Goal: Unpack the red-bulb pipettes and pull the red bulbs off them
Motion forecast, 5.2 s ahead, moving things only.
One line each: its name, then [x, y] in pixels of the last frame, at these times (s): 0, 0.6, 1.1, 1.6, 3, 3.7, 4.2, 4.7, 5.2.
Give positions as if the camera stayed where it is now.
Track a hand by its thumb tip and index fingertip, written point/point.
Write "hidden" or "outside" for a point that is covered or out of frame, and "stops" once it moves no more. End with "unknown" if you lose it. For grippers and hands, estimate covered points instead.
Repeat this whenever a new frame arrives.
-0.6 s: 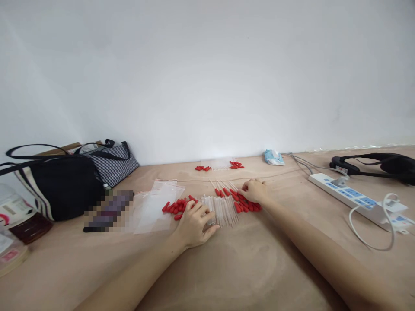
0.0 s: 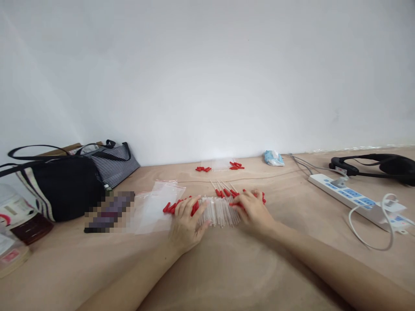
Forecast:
clear pipette with red bulb: [228, 203] [222, 235] [208, 198] hidden hidden hidden hidden hidden hidden
clear pipette with red bulb: [231, 190] [231, 190] [231, 190] [238, 191] [224, 233] [219, 199] hidden hidden hidden
clear pipette with red bulb: hidden [230, 190] [230, 190] [230, 190] [230, 190] [230, 190] [230, 190] [232, 190] [222, 226]
left hand: [208, 219]/[208, 204] [211, 234]/[210, 237] [204, 205]/[208, 202] [222, 217]/[218, 215] [217, 231]/[215, 234] [217, 205]/[222, 203] [219, 227]/[219, 209] [208, 218]/[210, 206] [216, 227]/[216, 229]
right hand: [235, 204]/[233, 205] [234, 236]/[234, 239] [250, 193]/[245, 190] [241, 190]/[244, 193] [231, 235]/[229, 235] [245, 189]/[246, 189] [236, 188]/[236, 191] [236, 189]/[235, 189] [231, 226]/[227, 224]

